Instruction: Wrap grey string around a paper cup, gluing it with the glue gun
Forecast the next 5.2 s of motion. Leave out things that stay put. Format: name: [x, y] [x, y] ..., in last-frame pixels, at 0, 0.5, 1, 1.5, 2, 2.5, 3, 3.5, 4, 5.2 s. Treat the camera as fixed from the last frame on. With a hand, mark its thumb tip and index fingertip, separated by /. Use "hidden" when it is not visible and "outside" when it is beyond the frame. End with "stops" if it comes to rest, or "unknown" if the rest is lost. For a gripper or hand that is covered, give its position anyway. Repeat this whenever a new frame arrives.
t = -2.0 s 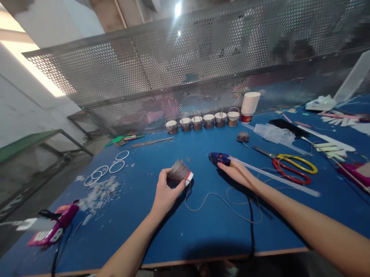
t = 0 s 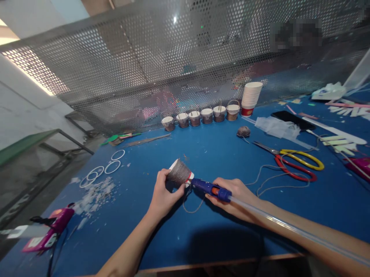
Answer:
paper cup wrapped in grey string: [181, 172] [182, 172] [181, 174] [180, 174] [181, 173] [179, 172] [173, 169] [174, 170] [176, 172] [179, 179]
blue hot glue gun: [212, 189] [211, 193] [217, 181] [217, 177] [214, 183] [222, 160] stops
grey string: [194, 212] [194, 212] [194, 212] [194, 212] [194, 212] [194, 212] [194, 212] [193, 208] [204, 209] [198, 180]
left hand: [182, 183]/[176, 175] [184, 184]/[177, 176] [183, 184]/[176, 175] [182, 184]/[176, 176] [184, 184]/[177, 176] [181, 182]/[173, 173] [176, 176]/[168, 169] [178, 179]/[169, 173] [178, 180]/[171, 174] [184, 186]/[178, 178]
right hand: [209, 194]/[212, 195] [208, 197]/[211, 198] [211, 184]/[220, 192] [212, 182]/[216, 190] [209, 188]/[218, 194] [216, 163]/[224, 177] [220, 162]/[226, 159] [187, 188]/[191, 176] [185, 188]/[188, 186] [191, 179]/[191, 182]

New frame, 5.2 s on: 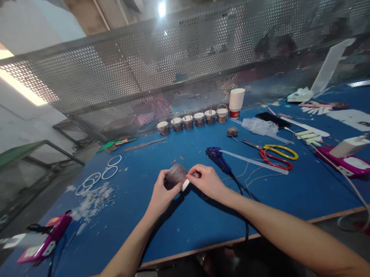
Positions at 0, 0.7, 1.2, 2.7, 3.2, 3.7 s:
grey string: [194, 177] [193, 177] [192, 180] [197, 196] [191, 193] [194, 193]
left hand: [181, 182]/[175, 176] [178, 183]/[170, 180] [176, 185]/[168, 184] [169, 176]/[170, 166] [175, 177]/[172, 165] [183, 179]/[177, 168]
right hand: [188, 176]/[188, 179] [186, 177]/[187, 181] [188, 178]/[187, 183] [183, 174]/[186, 173] [180, 175]/[186, 172] [183, 176]/[189, 172]

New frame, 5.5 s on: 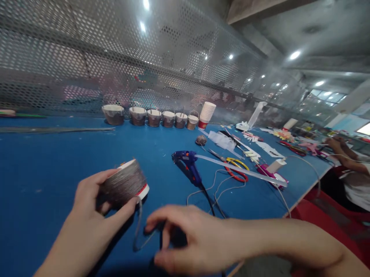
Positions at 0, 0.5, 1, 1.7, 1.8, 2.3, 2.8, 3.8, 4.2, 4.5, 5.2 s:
paper cup wrapped in grey string: [125, 185] [122, 186] [124, 181] [134, 187] [133, 188] [132, 184] [143, 192] [136, 185] [129, 184] [134, 185] [136, 185]
blue hot glue gun: [186, 162] [186, 162] [187, 158] [194, 155] [194, 165] [191, 200] [187, 181] [212, 192] [198, 190] [192, 199] [188, 209]
grey string: [139, 242] [172, 213] [172, 213] [172, 213] [172, 213] [172, 213] [152, 233] [158, 242] stops
left hand: [133, 194]/[116, 172] [130, 193]/[114, 176] [133, 187]/[116, 172] [142, 198]/[124, 182] [142, 198]/[124, 182] [141, 196]/[125, 181] [153, 201]/[148, 193] [150, 197]/[148, 192] [140, 196]/[141, 186] [145, 198]/[146, 188] [144, 201]/[147, 193]
right hand: [154, 260]/[143, 236] [210, 185]/[217, 195] [191, 170]/[193, 167] [186, 168]/[182, 167] [186, 175]/[186, 176] [177, 209]/[184, 213] [167, 198]/[172, 189] [183, 199]/[185, 193] [183, 197]/[187, 197] [180, 206]/[185, 208] [179, 213]/[183, 212]

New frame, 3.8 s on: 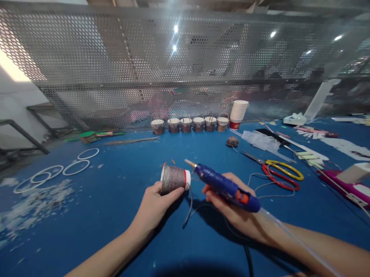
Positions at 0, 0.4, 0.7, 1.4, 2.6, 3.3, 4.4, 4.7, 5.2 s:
paper cup wrapped in grey string: [175, 178] [170, 177] [173, 178] [175, 179] [176, 181] [175, 184] stops
blue hot glue gun: [227, 187] [220, 186] [215, 194] [212, 201] [216, 198] [218, 192] [219, 191] [219, 188] [221, 170]
left hand: [185, 188]/[183, 185] [178, 187]/[178, 180] [181, 189]/[182, 182] [181, 191]/[183, 186] [181, 195]/[185, 189] [177, 199]/[183, 190] [177, 200]/[184, 193] stops
right hand: [208, 193]/[211, 189] [211, 192]/[215, 194] [209, 200]/[213, 203] [208, 206]/[212, 206] [211, 206]/[216, 206] [212, 200]/[219, 203] [211, 199]/[222, 206] [212, 197]/[224, 204] [213, 175]/[223, 190]

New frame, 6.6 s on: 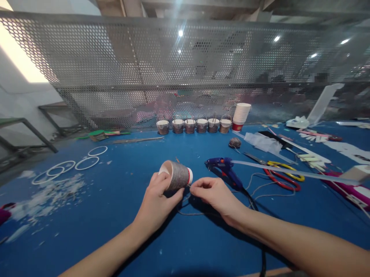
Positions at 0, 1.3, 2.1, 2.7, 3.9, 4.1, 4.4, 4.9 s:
paper cup wrapped in grey string: [176, 175] [182, 185] [183, 189] [185, 176] [182, 184] stops
grey string: [190, 213] [196, 215] [201, 213] [191, 207] [197, 196] stops
left hand: [181, 187]/[179, 194] [187, 197]/[188, 192] [185, 195]/[188, 192] [180, 182]/[181, 174] [187, 193]/[184, 175] [188, 196]/[185, 178] [189, 195]/[185, 180] [189, 195]/[184, 184]
right hand: [190, 190]/[191, 194] [196, 184]/[196, 191] [200, 180]/[199, 185] [190, 194]/[192, 173] [196, 191]/[194, 197] stops

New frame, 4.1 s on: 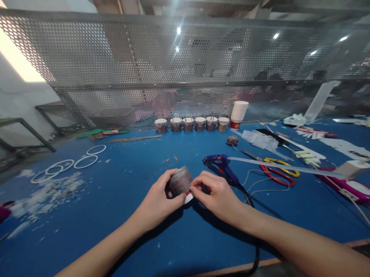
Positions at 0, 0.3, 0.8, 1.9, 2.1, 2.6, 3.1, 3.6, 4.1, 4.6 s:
paper cup wrapped in grey string: [180, 183] [179, 183] [178, 184] [178, 183] [178, 181] [179, 176] [167, 168] [174, 172] stops
blue hot glue gun: [218, 164] [218, 164] [218, 164] [218, 164] [218, 164] [218, 164] [218, 164] [216, 160] [214, 181] [213, 186]
grey string: [194, 192] [193, 192] [193, 192] [195, 195] [197, 194] [192, 194] [195, 221] [206, 222] stops
left hand: [185, 193]/[183, 175] [186, 191]/[183, 177] [186, 191]/[181, 181] [182, 191]/[174, 187] [182, 191]/[172, 185] [182, 187]/[177, 182] [175, 176]/[168, 172] [180, 181]/[175, 173] [182, 181]/[178, 173] [182, 182]/[178, 174]
right hand: [193, 187]/[192, 193] [192, 188]/[192, 193] [192, 188]/[194, 194] [192, 188]/[194, 192] [193, 185]/[193, 181] [193, 193]/[190, 178] [215, 265]/[221, 263] [212, 167]/[217, 172] [208, 189]/[216, 195] [208, 193]/[213, 197]

